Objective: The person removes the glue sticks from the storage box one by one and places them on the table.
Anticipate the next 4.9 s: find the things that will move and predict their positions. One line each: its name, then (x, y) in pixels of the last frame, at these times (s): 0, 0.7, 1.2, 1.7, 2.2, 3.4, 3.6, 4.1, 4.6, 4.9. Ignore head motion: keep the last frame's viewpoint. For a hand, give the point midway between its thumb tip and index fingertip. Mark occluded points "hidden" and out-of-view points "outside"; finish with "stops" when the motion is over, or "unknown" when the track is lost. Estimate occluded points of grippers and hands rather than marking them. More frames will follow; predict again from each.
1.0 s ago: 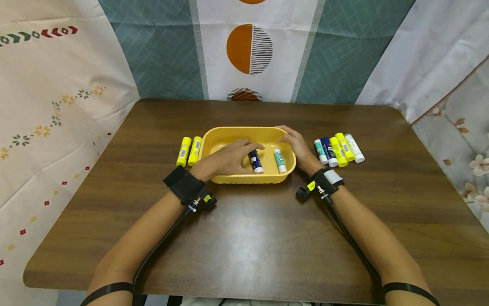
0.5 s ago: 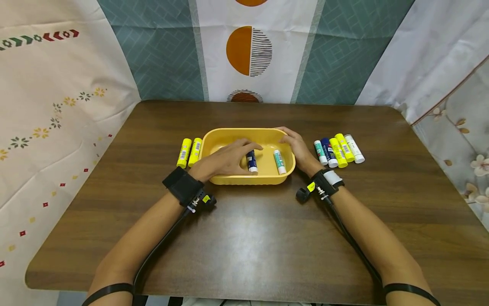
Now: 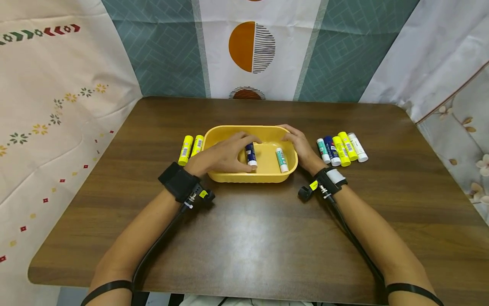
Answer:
dark blue glue stick: (251, 154) (235, 137) (220, 131) (195, 130) (178, 132) (175, 149) stops
left hand: (255, 155) (240, 138) (224, 130) (199, 129) (183, 132) (180, 143) (181, 141) (199, 128) (225, 134) (249, 143)

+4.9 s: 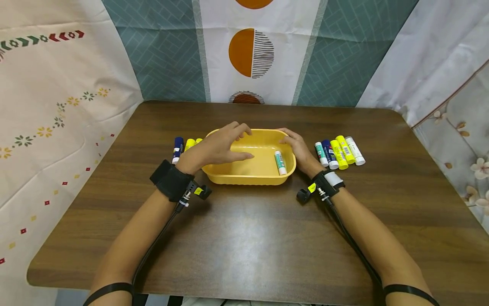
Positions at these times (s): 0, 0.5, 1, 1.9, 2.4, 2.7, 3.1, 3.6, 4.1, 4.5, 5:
green and white glue stick: (280, 162) (280, 162) (280, 162) (275, 160) (257, 143) (240, 134) (205, 134) (182, 146) (179, 151) (179, 154) (178, 155)
left hand: (248, 146) (271, 158) (282, 162) (278, 161) (259, 145) (239, 136) (204, 136) (182, 145) (179, 150) (178, 156) (180, 155)

